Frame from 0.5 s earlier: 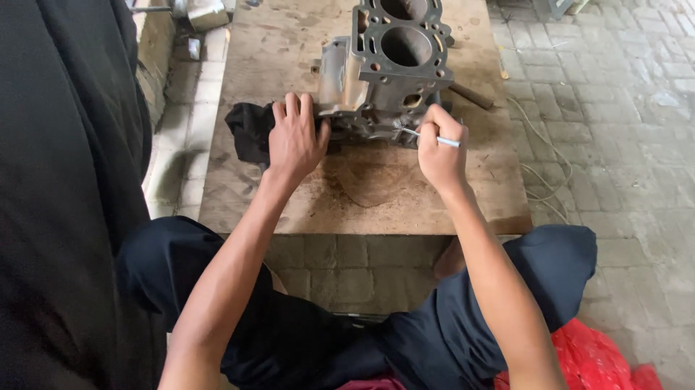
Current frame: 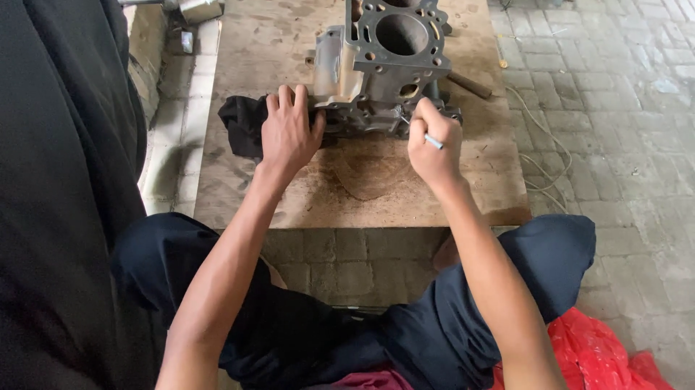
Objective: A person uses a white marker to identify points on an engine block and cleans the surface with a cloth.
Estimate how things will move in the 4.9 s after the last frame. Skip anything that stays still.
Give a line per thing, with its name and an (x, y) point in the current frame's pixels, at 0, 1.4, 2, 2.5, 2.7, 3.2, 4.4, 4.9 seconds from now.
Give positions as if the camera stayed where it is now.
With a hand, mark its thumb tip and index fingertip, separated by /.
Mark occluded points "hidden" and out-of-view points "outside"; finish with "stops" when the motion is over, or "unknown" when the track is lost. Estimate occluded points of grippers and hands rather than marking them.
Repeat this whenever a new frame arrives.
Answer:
thin white marker-like tool: (421, 131) (420, 147) (419, 139) (425, 136) stops
left hand: (323, 116)/(301, 104) (330, 133)/(301, 105) (325, 137)/(299, 105) stops
right hand: (422, 116)/(415, 129) (417, 132)/(410, 142) (421, 128)/(412, 134) (423, 127)/(415, 139) (419, 130)/(419, 124) (423, 127)/(423, 127) (423, 129)/(421, 144) (422, 125)/(416, 149)

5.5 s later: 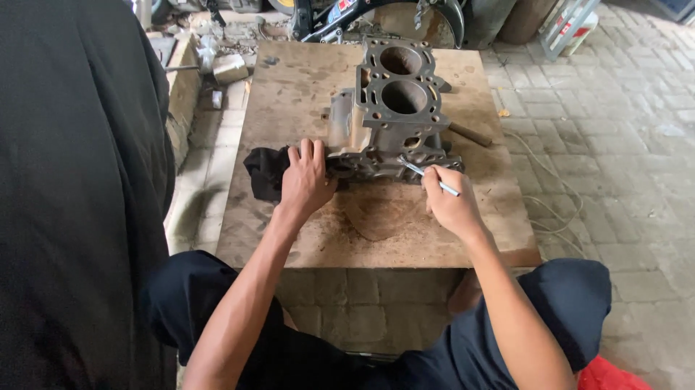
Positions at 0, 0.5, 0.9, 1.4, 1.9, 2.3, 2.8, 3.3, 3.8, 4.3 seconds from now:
thin white marker-like tool: (430, 178) (428, 180) (422, 182) (424, 179) (432, 176) (432, 178) (438, 170) (426, 175) (442, 159) (447, 160)
right hand: (426, 173)/(424, 194) (424, 175)/(426, 196) (415, 177)/(419, 195) (423, 172)/(428, 192) (430, 165)/(431, 189) (428, 169)/(428, 193) (439, 162)/(436, 189) (428, 163)/(418, 163) (444, 152)/(429, 159) (446, 151)/(435, 164)

